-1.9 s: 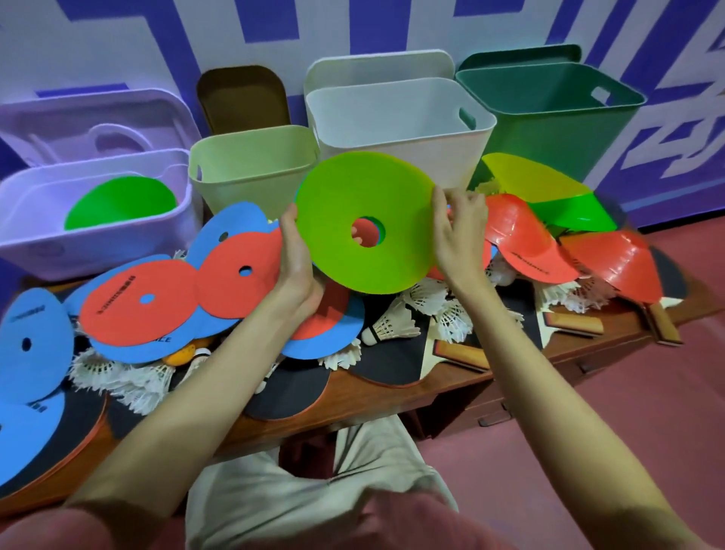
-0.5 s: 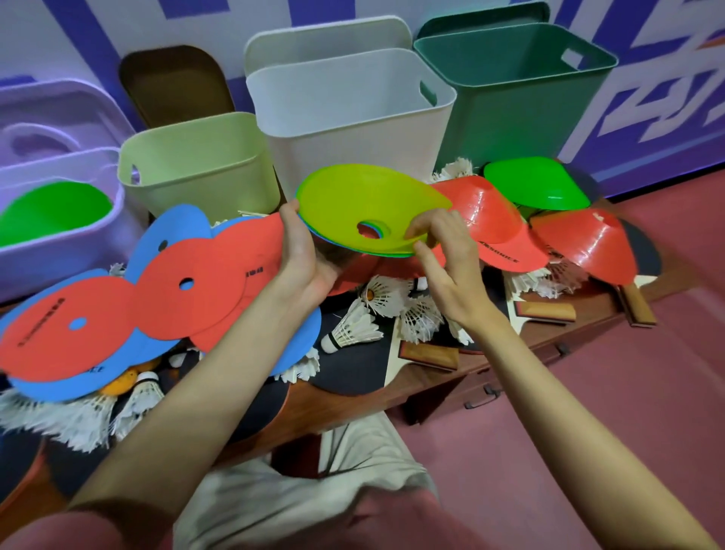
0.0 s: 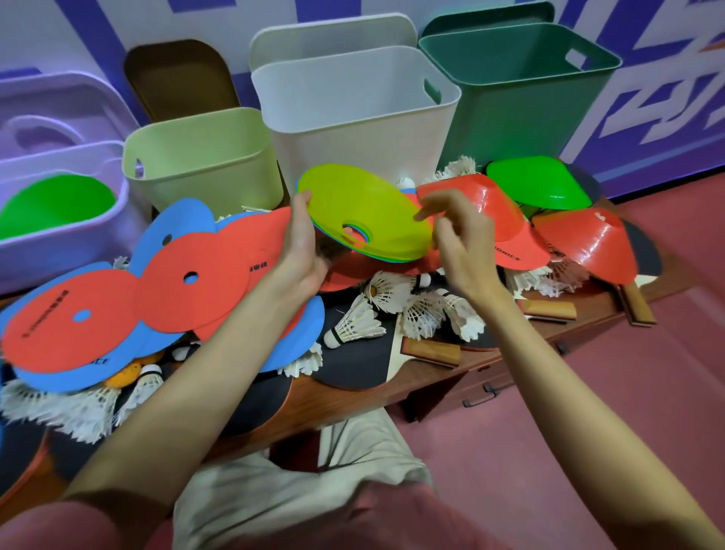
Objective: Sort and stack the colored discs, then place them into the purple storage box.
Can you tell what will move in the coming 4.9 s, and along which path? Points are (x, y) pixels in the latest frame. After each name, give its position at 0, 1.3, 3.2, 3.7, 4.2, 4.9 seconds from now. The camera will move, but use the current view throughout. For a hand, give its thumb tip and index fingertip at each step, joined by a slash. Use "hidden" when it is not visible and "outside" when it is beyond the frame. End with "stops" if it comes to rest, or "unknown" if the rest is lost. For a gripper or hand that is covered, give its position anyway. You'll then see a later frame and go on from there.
stack of colored saucer cones: (360, 236) (358, 253) (413, 238) (347, 219) (348, 229) (402, 208)
yellow saucer cone: (365, 212) (357, 230) hidden hidden hidden hidden
red saucer cone: (481, 204) (365, 203) (424, 212) (355, 201) (335, 210) hidden
red saucer cone: (589, 242) (589, 242) (609, 242) (446, 181) (368, 201) (411, 186)
left hand: (316, 191)/(339, 200) (289, 193)/(325, 193) (366, 181)/(404, 197) (299, 176)/(334, 182) (284, 185)/(319, 185) (345, 161)/(385, 170)
right hand: (439, 221)/(418, 207) (431, 180)/(434, 209) (545, 240)/(578, 229) (462, 185)/(467, 158) (443, 154)/(428, 193) (497, 195)/(528, 157)

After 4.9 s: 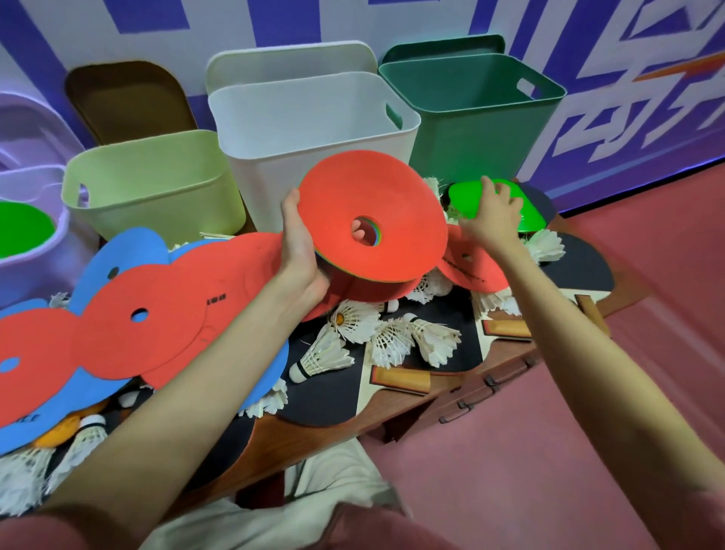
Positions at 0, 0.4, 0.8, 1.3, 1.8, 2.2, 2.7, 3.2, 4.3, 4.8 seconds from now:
stack of colored saucer cones: (366, 236) (368, 222) (363, 219) (326, 229) (157, 263) (82, 278) outside outside outside outside
red saucer cone: (372, 217) (375, 196) (369, 195) (326, 211) (108, 264) hidden hidden hidden hidden hidden
green saucer cone: (495, 205) (494, 201) (493, 200) (464, 198) (140, 239) (29, 272) outside outside outside outside
left hand: (305, 190)/(346, 198) (310, 175)/(353, 180) (306, 171)/(345, 178) (258, 186)/(297, 184) (60, 243)/(113, 235) outside outside outside outside outside
right hand: (460, 218)/(487, 181) (452, 213)/(489, 186) (453, 212)/(487, 186) (421, 204)/(460, 173) (218, 152)/(203, 174) (131, 185)/(129, 214) outside/(16, 178) (2, 195)/(12, 193) outside (6, 355)/(13, 304)

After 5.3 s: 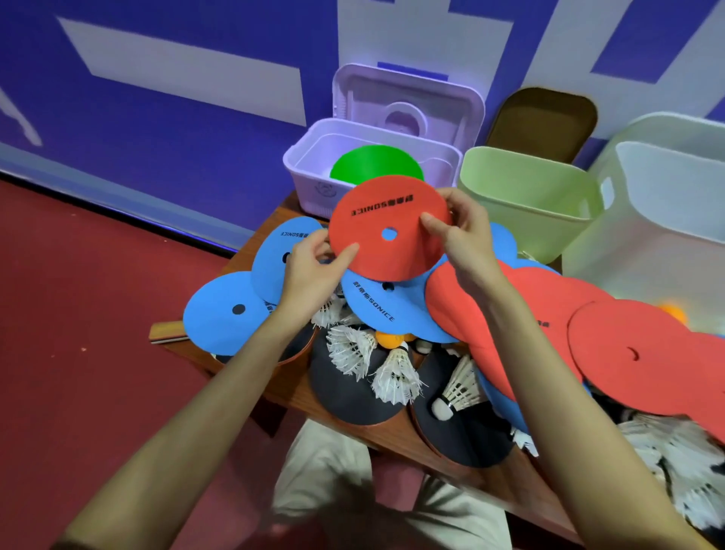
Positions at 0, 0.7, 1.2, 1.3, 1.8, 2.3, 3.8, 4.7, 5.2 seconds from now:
flat red disc: (389, 229) (396, 252) (395, 265) (396, 264) (434, 285) hidden hidden hidden hidden
flat red disc: (467, 301) (467, 301) (484, 298) (494, 301) (481, 283) (456, 300) hidden hidden hidden
flat red disc: (515, 357) (515, 357) (515, 357) (515, 357) (515, 357) (515, 357) (465, 288) (500, 295) (499, 282)
flat red disc: (634, 354) (634, 354) (634, 354) (634, 354) (634, 354) (634, 354) (634, 354) (623, 354) (655, 335)
left hand: (355, 244)/(351, 235) (379, 243)/(382, 229) (367, 246)/(374, 235) (362, 242)/(372, 233) (403, 250)/(436, 252) (406, 262)/(435, 268) (410, 256)/(442, 255) (458, 252)/(485, 258) (459, 245)/(479, 251)
right hand: (422, 218)/(421, 203) (502, 288)/(518, 265) (525, 275)/(538, 264) (544, 271)/(542, 256) (538, 285)/(533, 266) (549, 330)/(569, 309) (517, 281)/(510, 266) (629, 350)/(672, 323) outside

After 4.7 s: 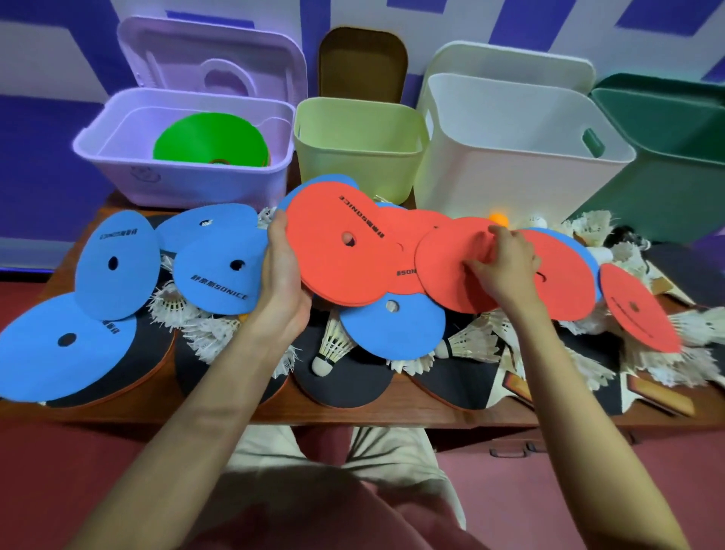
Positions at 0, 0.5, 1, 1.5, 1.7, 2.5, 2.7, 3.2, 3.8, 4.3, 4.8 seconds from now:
flat red disc: (464, 264) (474, 241) (366, 247) (326, 238) (320, 235) (330, 235) hidden hidden hidden hidden hidden
flat red disc: (406, 249) (406, 249) (406, 249) (406, 249) (404, 246) (369, 226) (358, 238) (349, 238) (239, 106) (206, 145) (213, 148)
left hand: (284, 209)/(316, 208) (285, 201)/(310, 202) (309, 214)/(340, 213) (265, 208)/(299, 208) (258, 206)/(293, 208) (285, 203)/(320, 199) (295, 206)/(329, 206) (288, 208)/(318, 209) (195, 86)/(204, 94) (169, 128)/(169, 129) (308, 143)/(313, 130)
right hand: (467, 260)/(493, 228) (522, 204)/(517, 202) (410, 228)/(403, 212) (420, 240)/(445, 224) (400, 244)/(430, 230) (420, 218)/(422, 208) (402, 222)/(403, 214) (439, 236)/(431, 232) (290, 107)/(289, 123) (253, 124)/(255, 126) (382, 183)/(382, 171)

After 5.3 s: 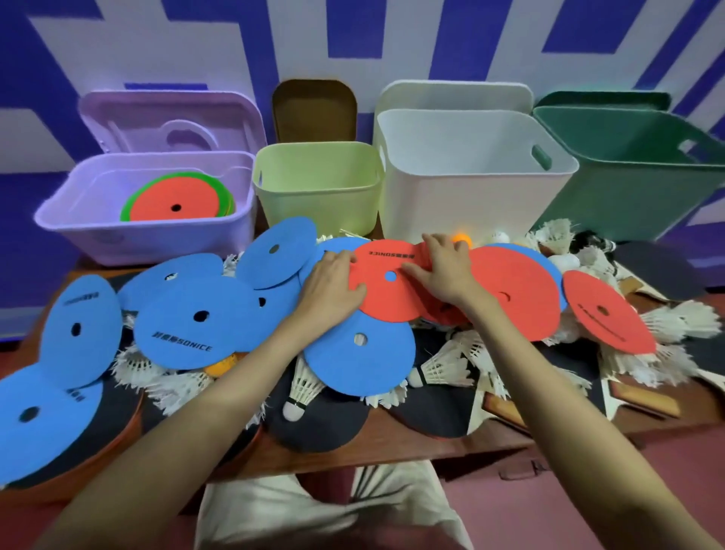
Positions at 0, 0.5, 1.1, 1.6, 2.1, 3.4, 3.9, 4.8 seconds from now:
flat red disc: (391, 278) (399, 267) (407, 278) (399, 277) (387, 282) hidden hidden hidden
flat red disc: (510, 294) (510, 294) (510, 294) (505, 294) (456, 254) (385, 275) (368, 273) hidden
flat red disc: hidden hidden hidden hidden (530, 283) (491, 283) (434, 251) (366, 268)
left hand: (359, 281)/(354, 258) (358, 280)/(337, 253) (381, 274)/(388, 266) (376, 264)/(386, 263) (346, 250)/(369, 256) (343, 244)/(362, 245) (331, 245)/(357, 246) (314, 244)/(339, 245)
right hand: (403, 261)/(424, 234) (436, 229)/(425, 221) (504, 287)/(509, 275) (542, 309)/(560, 311) (511, 284)/(520, 274) (533, 293)/(550, 289) (484, 277)/(500, 265) (464, 285)/(487, 286)

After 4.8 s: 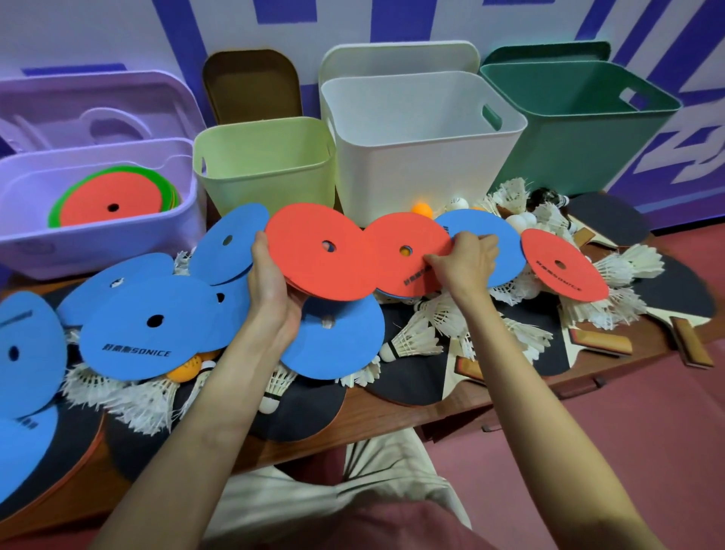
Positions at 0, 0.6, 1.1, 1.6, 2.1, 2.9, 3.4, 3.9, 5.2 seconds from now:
flat red disc: (406, 253) (414, 206) (405, 259) (478, 270) (422, 257) hidden hidden hidden hidden
flat red disc: (563, 264) (563, 264) (563, 264) (564, 265) (575, 239) (241, 233) (74, 156) (82, 183) (13, 215)
flat blue disc: (23, 354) (23, 354) (23, 354) (23, 354) (23, 354) (23, 354) (23, 354) (23, 354) outside
flat blue disc: (20, 445) (20, 445) (20, 445) (20, 445) (20, 445) (20, 445) (20, 445) (20, 445) (4, 443)
left hand: (264, 230)/(292, 228) (258, 232)/(282, 231) (327, 225)/(359, 227) (368, 224)/(405, 228) (339, 224)/(366, 225) (173, 230)/(209, 213) outside/(35, 150) (48, 193)/(51, 210) outside
right hand: (427, 255)/(449, 253) (465, 212)/(473, 203) (434, 240)/(429, 237) (552, 285)/(574, 282) (564, 243)/(568, 234) (300, 236)/(294, 216) (146, 151)/(150, 167) (126, 169)/(144, 164) outside

